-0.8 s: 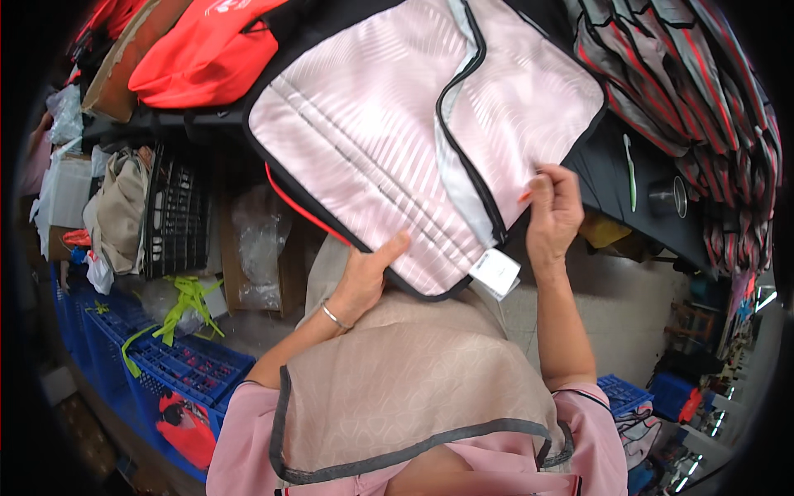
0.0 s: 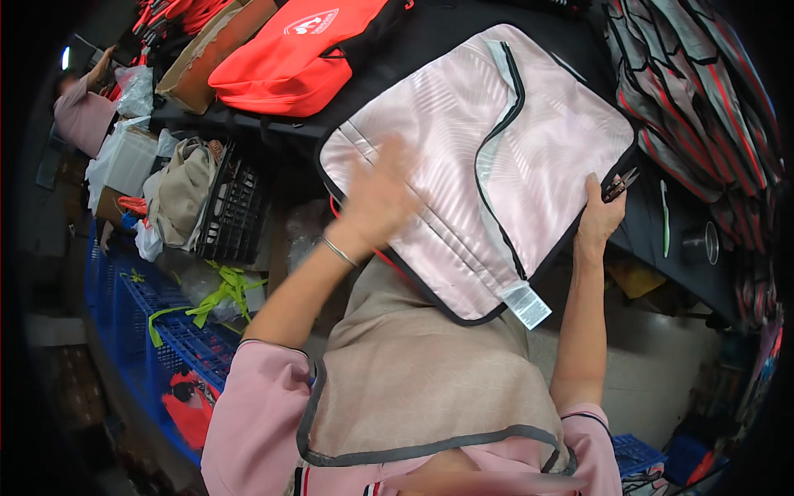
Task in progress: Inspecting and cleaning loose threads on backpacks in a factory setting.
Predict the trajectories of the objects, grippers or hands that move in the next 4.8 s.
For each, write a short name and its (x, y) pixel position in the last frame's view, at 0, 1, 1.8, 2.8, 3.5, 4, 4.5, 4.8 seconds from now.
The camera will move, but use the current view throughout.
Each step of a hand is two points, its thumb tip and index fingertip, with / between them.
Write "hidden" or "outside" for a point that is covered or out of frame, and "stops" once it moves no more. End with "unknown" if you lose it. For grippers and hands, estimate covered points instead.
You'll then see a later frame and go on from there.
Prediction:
pink backpack panel with black trim and zipper: (478, 174) (469, 161) (456, 158) (448, 164) (469, 168) (464, 159) (470, 168) (478, 168)
green and white toothbrush: (665, 218) (674, 216) (715, 263) (710, 265) (504, 33) (454, 60) (464, 76) (499, 141)
left hand: (425, 195)/(410, 148) (448, 88)/(468, 87) (433, 86)/(434, 73) (422, 50)/(414, 38) (420, 71)/(416, 58) (422, 74)/(422, 65) (417, 82)/(412, 71) (407, 83)/(389, 53)
right hand: (593, 172)/(607, 174) (659, 212)/(670, 210) (716, 272)/(715, 271) (708, 283)/(706, 283) (529, 78)/(528, 71) (485, 89)/(485, 88) (493, 107)/(492, 105) (518, 176)/(520, 176)

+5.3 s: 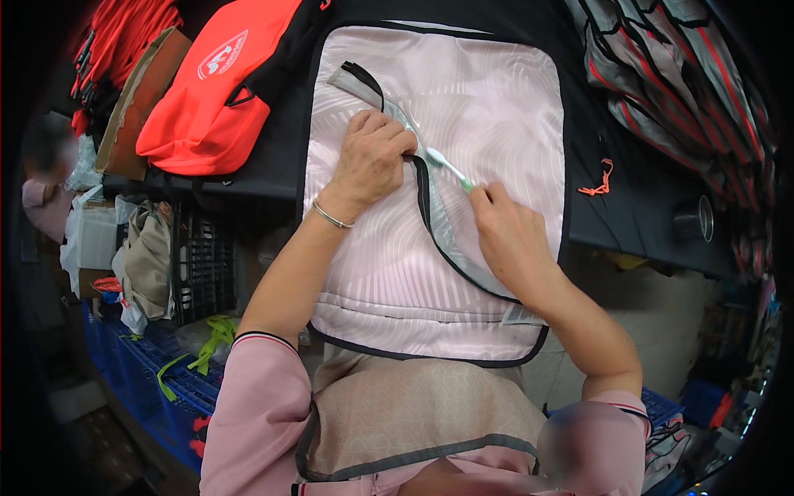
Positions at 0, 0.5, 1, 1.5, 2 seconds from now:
pink backpack panel with black trim and zipper: (434, 196) (432, 198) (430, 215) (426, 227) (427, 237)
green and white toothbrush: (463, 181) (486, 258) (493, 289) (521, 303) (556, 306)
left hand: (401, 147)/(408, 152) (391, 149)/(401, 153) (410, 250)/(423, 253) (421, 272)/(424, 276) (415, 269)/(416, 275)
right hand: (486, 213)/(484, 204) (513, 299)/(508, 284) (525, 323)/(521, 312) (556, 329)/(551, 320) (589, 326)/(584, 318)

